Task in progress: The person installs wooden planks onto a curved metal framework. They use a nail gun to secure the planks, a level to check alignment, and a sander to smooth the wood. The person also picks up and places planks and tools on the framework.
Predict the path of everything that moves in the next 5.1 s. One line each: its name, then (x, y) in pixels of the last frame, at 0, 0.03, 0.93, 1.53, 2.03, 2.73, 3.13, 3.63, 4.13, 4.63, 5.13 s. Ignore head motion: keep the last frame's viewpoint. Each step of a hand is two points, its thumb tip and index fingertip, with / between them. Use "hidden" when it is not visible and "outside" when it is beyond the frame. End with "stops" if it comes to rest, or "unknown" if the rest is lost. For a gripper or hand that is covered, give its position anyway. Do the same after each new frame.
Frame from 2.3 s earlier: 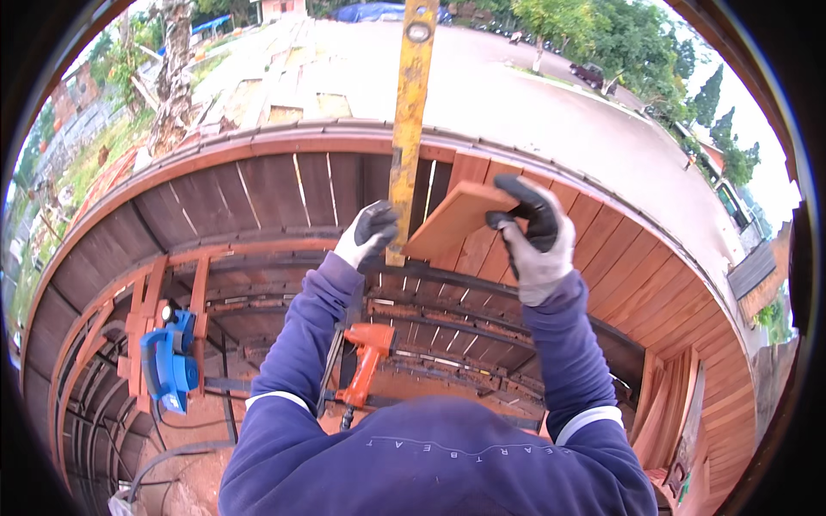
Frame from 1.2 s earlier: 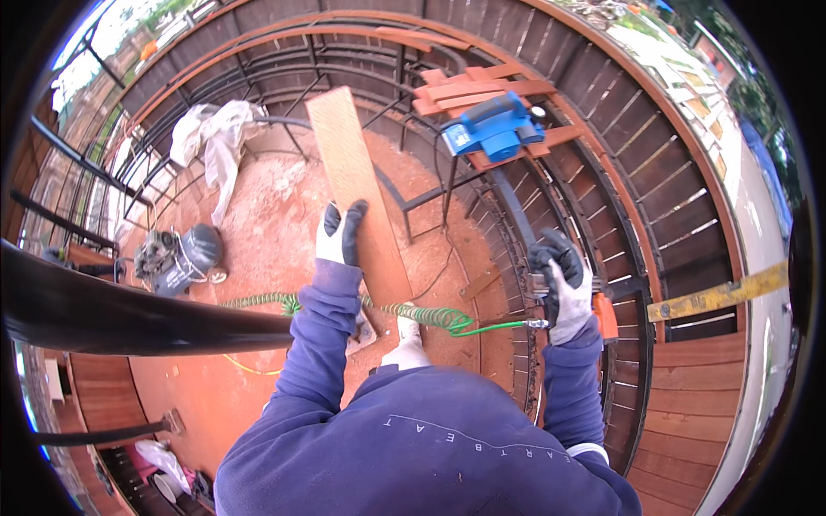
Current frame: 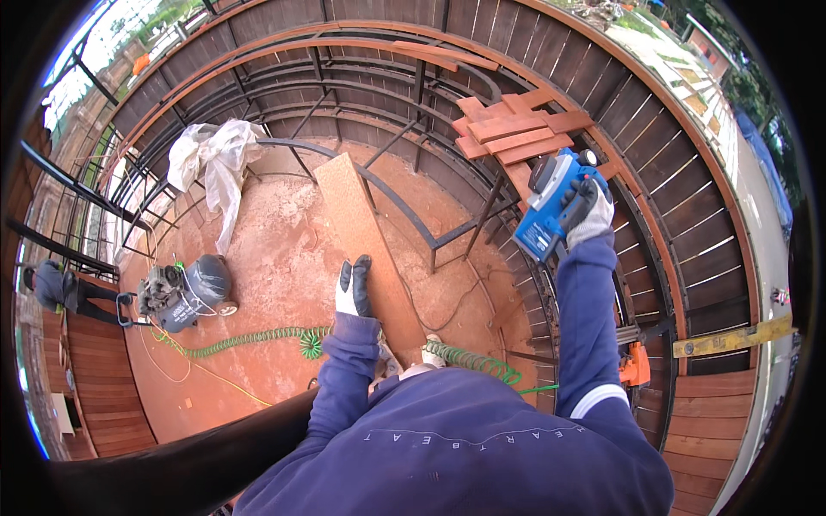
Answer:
reddish wooden plank: (368, 252) (369, 248) (563, 153) (583, 185) (577, 233) (560, 170) (569, 173) (575, 230) (564, 279) (549, 200) (558, 190)
blue electric planer: (555, 203) (560, 206) (604, 339) (587, 324) (594, 324) (590, 320) (581, 322) (587, 315) (599, 309) (598, 308) (580, 318)
left hand: (358, 265)/(362, 256) (360, 261)/(363, 252) (565, 135)/(559, 139) (585, 167)/(575, 171) (576, 230)/(569, 226) (562, 155)/(551, 159) (571, 155)/(562, 155) (572, 224)/(565, 222) (555, 285)/(552, 273) (550, 190)/(545, 188) (558, 178)/(552, 177)
right hand: (584, 176)/(583, 173) (588, 183)/(588, 179) (658, 368)/(656, 336) (638, 341)/(633, 315) (644, 338)/(639, 309) (644, 334)/(637, 307) (636, 334)/(624, 308) (634, 328)/(627, 303) (647, 323)/(637, 298) (650, 322)/(641, 296) (635, 329)/(623, 302)

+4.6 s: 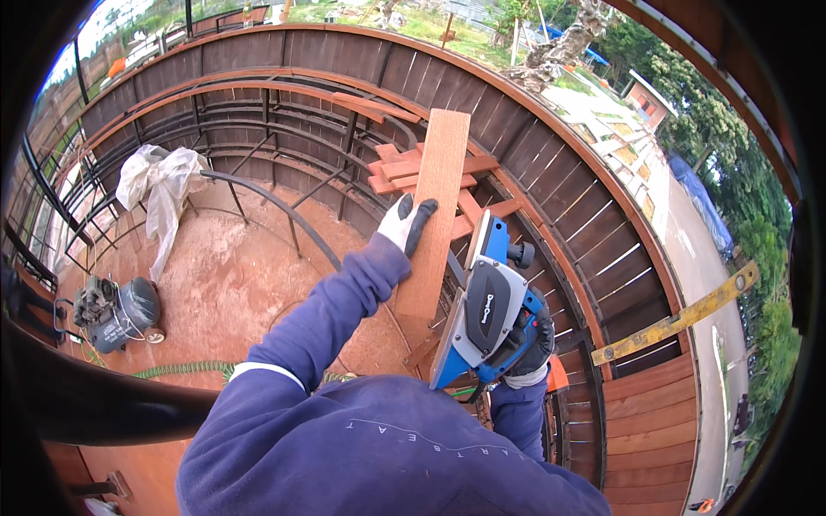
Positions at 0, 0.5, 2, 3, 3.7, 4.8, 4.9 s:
reddish wooden plank: (435, 213) (446, 207) (358, 251) (329, 238) (314, 227) (328, 224) (327, 225)
blue electric planer: (489, 304) (474, 316) (513, 236) (472, 245) (457, 230) (447, 216) (446, 216)
left hand: (434, 202)/(433, 204) (444, 195)/(442, 198) (354, 249)/(355, 247) (321, 235)/(326, 232) (306, 231)/(310, 228) (319, 236)/(323, 229) (319, 237)/(322, 231)
right hand: (545, 312)/(532, 290) (531, 321)/(516, 299) (536, 207)/(536, 196) (487, 208)/(488, 202) (479, 189)/(481, 187) (468, 178)/(473, 176) (466, 177)/(472, 175)

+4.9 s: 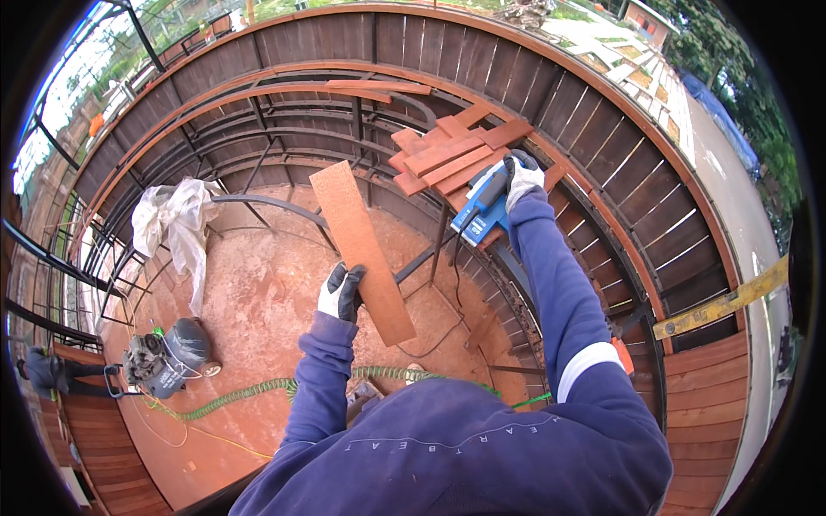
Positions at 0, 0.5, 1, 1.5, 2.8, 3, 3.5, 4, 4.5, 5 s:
reddish wooden plank: (363, 253) (430, 266) (622, 366) (684, 381) (705, 344) (706, 347) (710, 344) (708, 336) stops
yellow spirit level: (727, 304) (727, 304) (727, 304) (727, 304) (727, 304) (727, 304) (739, 291) (730, 275) (725, 272) (733, 286)
left hand: (357, 270)/(359, 259) (421, 280)/(426, 270) (615, 362)/(620, 354) (669, 408)/(666, 405) (687, 337)/(691, 333) (686, 342)/(689, 338) (688, 310)/(694, 286) (678, 297)/(687, 295) (669, 296)/(676, 290) (688, 325)/(693, 312)
right hand: (506, 155)/(511, 151) (517, 238)/(511, 217) (640, 379)/(670, 363) (657, 437)/(668, 426) (737, 347)/(739, 339) (738, 348)/(741, 338) (735, 349)/(738, 339) (733, 335)/(735, 328) (734, 332)/(744, 324) (739, 335)/(749, 326)

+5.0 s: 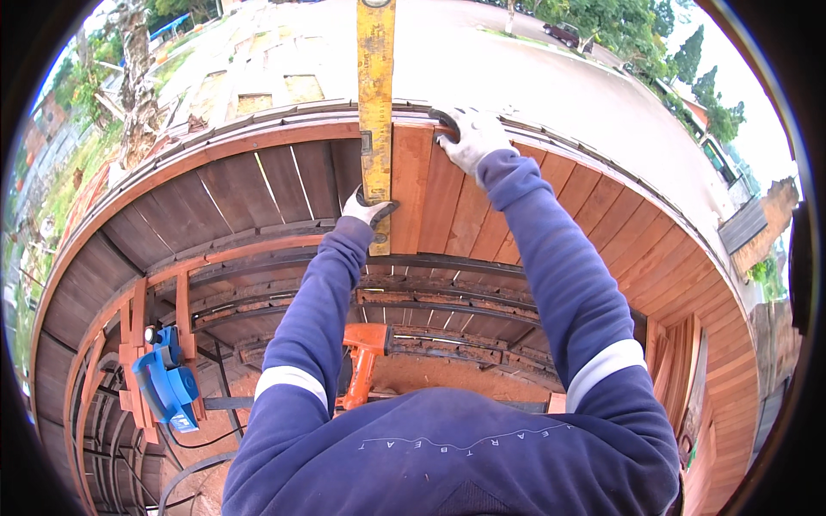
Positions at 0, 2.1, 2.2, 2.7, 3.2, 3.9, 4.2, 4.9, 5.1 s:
reddish wooden plank: (410, 191) (412, 190) (409, 191) (409, 200) (438, 238) (399, 233) (402, 246) (431, 225) (430, 202)
left hand: (394, 202)/(386, 185) (397, 205)/(390, 190) (394, 204)/(388, 188) (380, 201)/(371, 185) (424, 262)/(426, 247) (366, 233)/(388, 240) (377, 228)/(384, 221) (411, 228)/(415, 213) (387, 197)/(369, 172)
right hand: (441, 136)/(443, 109) (445, 147)/(430, 121) (443, 150)/(432, 124) (430, 164)/(429, 142) (491, 132)/(488, 124) (446, 299)/(438, 291) (440, 316)/(428, 307) (465, 194)/(456, 142) (462, 170)/(447, 135)

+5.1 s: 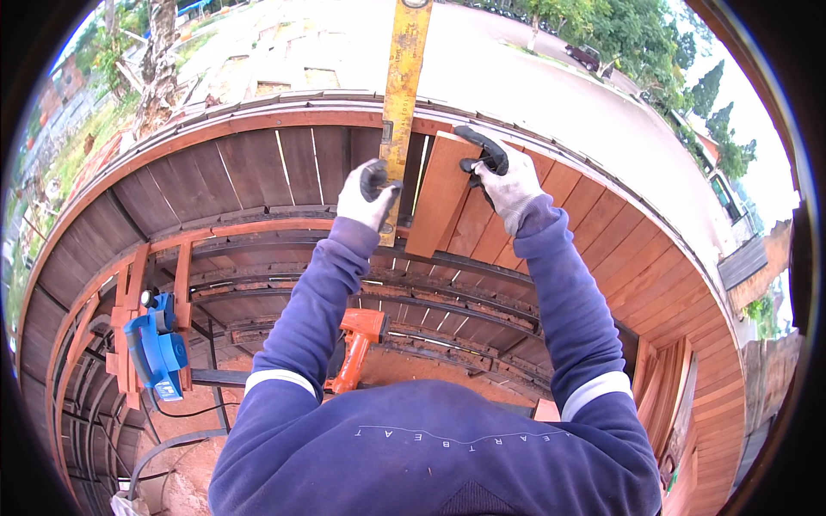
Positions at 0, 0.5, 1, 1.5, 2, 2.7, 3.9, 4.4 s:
reddish wooden plank: (439, 195) (422, 189) stops
yellow spirit level: (400, 110) (399, 106) (393, 103) (401, 101) stops
left hand: (397, 189)/(383, 163) (379, 195)/(376, 177) (370, 199)/(378, 182) (400, 205)/(395, 188) (400, 208)/(394, 192) (399, 207)/(393, 193) (404, 208)/(398, 194) (405, 211)/(399, 198)
right hand: (472, 168)/(461, 134) (444, 157)/(439, 128) (440, 143)/(438, 117) (454, 146)/(443, 110) stops

